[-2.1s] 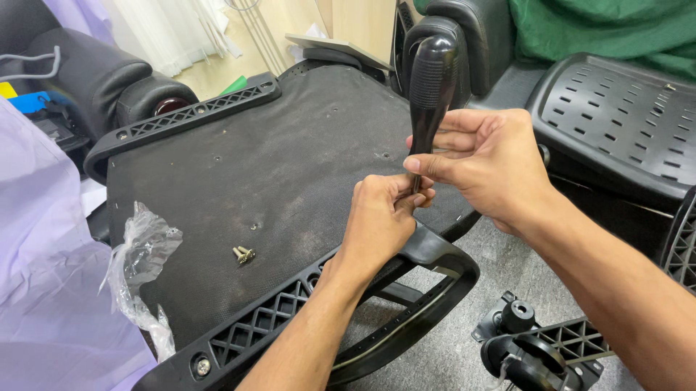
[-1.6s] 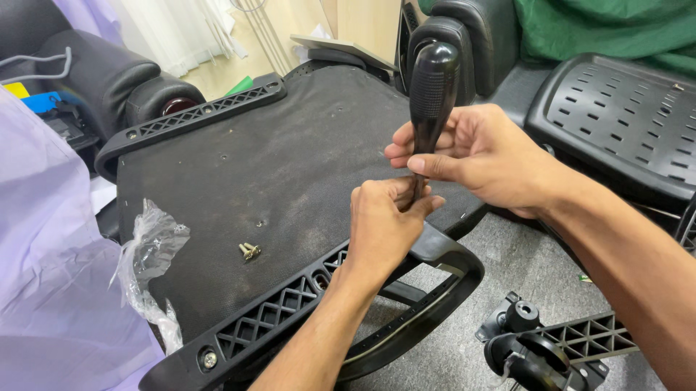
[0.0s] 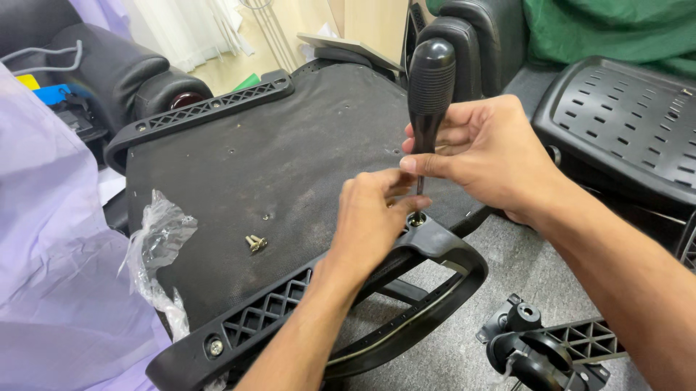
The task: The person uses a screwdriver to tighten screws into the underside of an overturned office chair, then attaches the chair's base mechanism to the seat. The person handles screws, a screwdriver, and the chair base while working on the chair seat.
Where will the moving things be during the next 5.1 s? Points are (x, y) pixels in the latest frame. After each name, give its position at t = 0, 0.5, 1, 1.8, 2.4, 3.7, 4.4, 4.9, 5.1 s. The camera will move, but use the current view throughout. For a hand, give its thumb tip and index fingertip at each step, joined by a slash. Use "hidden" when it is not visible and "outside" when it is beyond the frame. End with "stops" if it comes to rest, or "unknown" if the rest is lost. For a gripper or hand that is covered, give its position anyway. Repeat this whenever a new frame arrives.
black-handled screwdriver: (426, 124) (409, 118) (444, 103) (476, 108) (398, 200) (419, 188) (422, 146) (401, 148) (322, 126)
black office chair seat with armrests: (285, 182) (285, 182) (285, 182) (285, 182) (295, 186) (294, 187) (269, 188) stops
left hand: (415, 197)/(415, 177) (271, 238)/(265, 216) (306, 216)/(300, 206) (264, 171)/(262, 155) (191, 208)/(129, 196) (248, 242)/(205, 233) (281, 221)/(238, 195) (413, 199)/(423, 164) (317, 177)/(327, 167)
right hand: (408, 163)/(407, 141) (384, 150)/(385, 127) (414, 122)/(422, 101) (450, 118)/(459, 104) (393, 266)/(404, 219) (431, 214)/(433, 200) (402, 152)/(396, 156) (409, 112)/(392, 142) (389, 177)/(398, 162)

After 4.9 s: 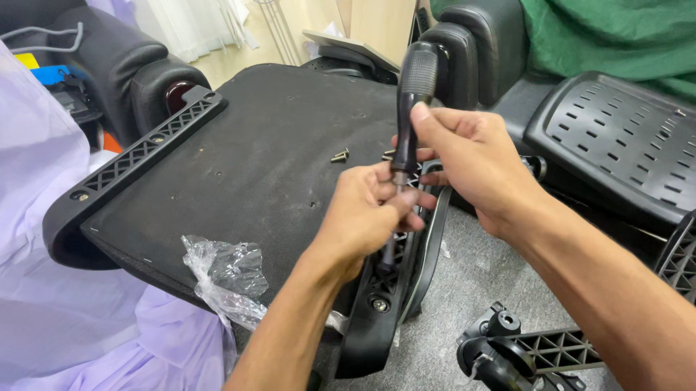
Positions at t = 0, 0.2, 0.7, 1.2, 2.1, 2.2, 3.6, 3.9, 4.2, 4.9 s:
black-handled screwdriver: (407, 147) (332, 123) (238, 166) (250, 191) (279, 188) (282, 184) (333, 170) (323, 166) (343, 149) (470, 105)
black office chair seat with armrests: (277, 179) (277, 179) (286, 184) (287, 193) (292, 195) (296, 192) (276, 184) (271, 186) (269, 190) (273, 191)
left hand: (416, 196)/(428, 164) (325, 172)/(335, 163) (220, 182)/(221, 180) (233, 208)/(229, 207) (267, 205)/(258, 209) (273, 206)/(264, 209) (326, 197)/(318, 196) (327, 193)/(317, 193) (340, 183)/(334, 165) (409, 278)/(368, 204)
right hand: (416, 112)/(399, 140) (394, 174)/(404, 162) (388, 244)/(396, 183) (403, 222)/(401, 172) (437, 198)/(421, 176) (438, 195)/(421, 174) (394, 227)/(425, 195) (383, 245)/(418, 228) (371, 146)/(373, 139) (464, 73)/(461, 84)

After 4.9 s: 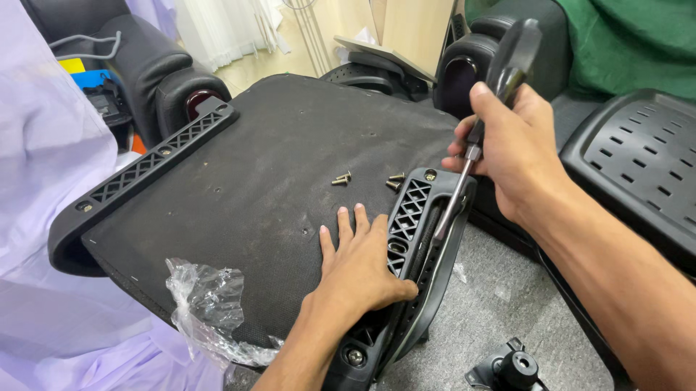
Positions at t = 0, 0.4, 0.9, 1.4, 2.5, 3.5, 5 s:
black-handled screwdriver: (484, 122) (446, 165) (415, 171) (476, 216) (495, 276) (544, 227) hidden
black office chair seat with armrests: (277, 201) (222, 271) stops
wheeled chair base with gas lift and tilt mechanism: (513, 369) (513, 369) (513, 369) (513, 369) (689, 375) outside hidden
left hand: (411, 298)/(375, 217) (472, 228)/(427, 163) (431, 210)/(434, 182) (520, 266)/(484, 232) (535, 340)/(495, 293) (572, 261)/(572, 254) unknown
right hand: (478, 88)/(475, 98) (430, 139)/(430, 148) (467, 162)/(460, 174) (593, 333)/(595, 323) (664, 336)/(604, 333) outside unknown

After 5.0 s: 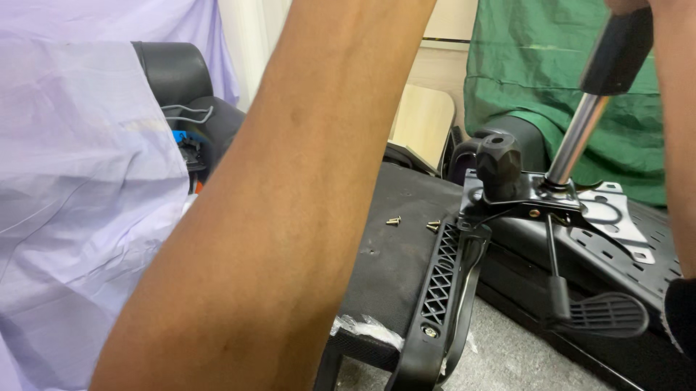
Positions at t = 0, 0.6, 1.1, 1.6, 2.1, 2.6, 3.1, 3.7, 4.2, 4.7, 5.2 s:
black-handled screwdriver: hidden hidden hidden (295, 86) (311, 163) (306, 149) (300, 158) (293, 167) (285, 175) (287, 215) (290, 218)
wheeled chair base with gas lift and tilt mechanism: hidden (426, 125) (367, 139) (364, 141) (369, 152) (366, 158) (365, 160) (357, 158) (354, 158) (359, 173) (357, 179)

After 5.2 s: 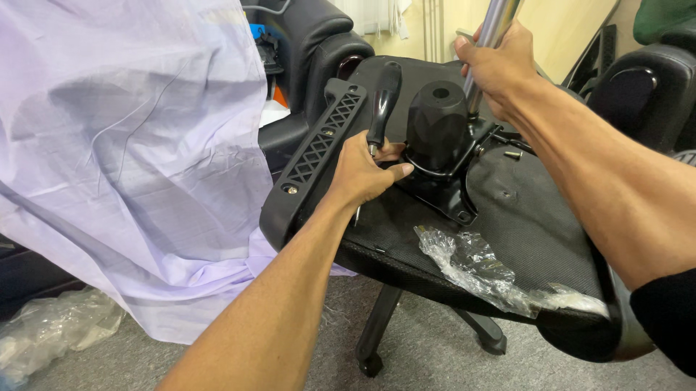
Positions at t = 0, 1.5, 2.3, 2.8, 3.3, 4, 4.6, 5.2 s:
black-handled screwdriver: (376, 135) (407, 100) (383, 139) (379, 142) (379, 141) (382, 139) (445, 110) (452, 99)
wheeled chair base with gas lift and tilt mechanism: (476, 87) (481, 59) (482, 63) (484, 64) (481, 61) (483, 62) (487, 62) (490, 70)
left hand: (408, 169)/(393, 152) (446, 145)/(427, 119) (418, 198)/(385, 150) (413, 196)/(384, 145) (413, 194)/(386, 144) (414, 197)/(388, 148) (490, 176)/(455, 123) (513, 148)/(462, 118)
right hand: (456, 43)/(474, 39) (418, 125)/(449, 102) (434, 138)/(460, 100) (444, 141)/(468, 101) (448, 140)/(469, 97) (451, 147)/(471, 101) (475, 122)/(484, 95) (558, 149)/(555, 147)

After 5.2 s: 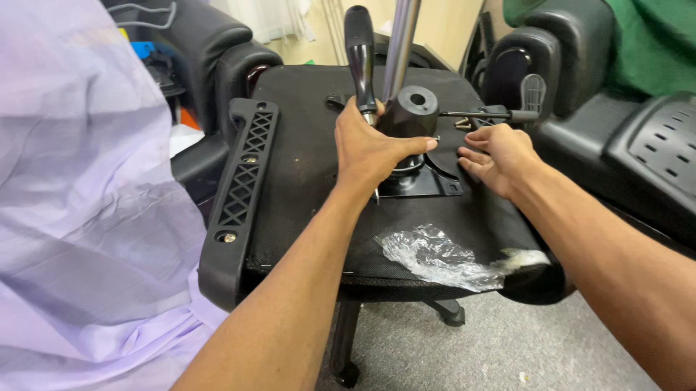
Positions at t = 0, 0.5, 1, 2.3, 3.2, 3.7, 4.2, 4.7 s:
black-handled screwdriver: (367, 100) (351, 104) (347, 104) (341, 104) (327, 100) (319, 101) (320, 104) (323, 106)
wheeled chair base with gas lift and tilt mechanism: (396, 67) (381, 67) (371, 67) (372, 69) (366, 65) (364, 62) (360, 63) (362, 57)
left hand: (430, 140)/(380, 117) (422, 137)/(376, 114) (417, 132)/(369, 112) (412, 137)/(363, 113) (403, 124)/(357, 104) (396, 130)/(353, 101) stops
right hand: (472, 131)/(470, 128) (472, 101)/(472, 97) (463, 93)/(463, 90) (391, 117)/(383, 100) (388, 107)/(380, 101) (422, 73)/(415, 101) (425, 56)/(411, 89) (403, 43)/(393, 53)

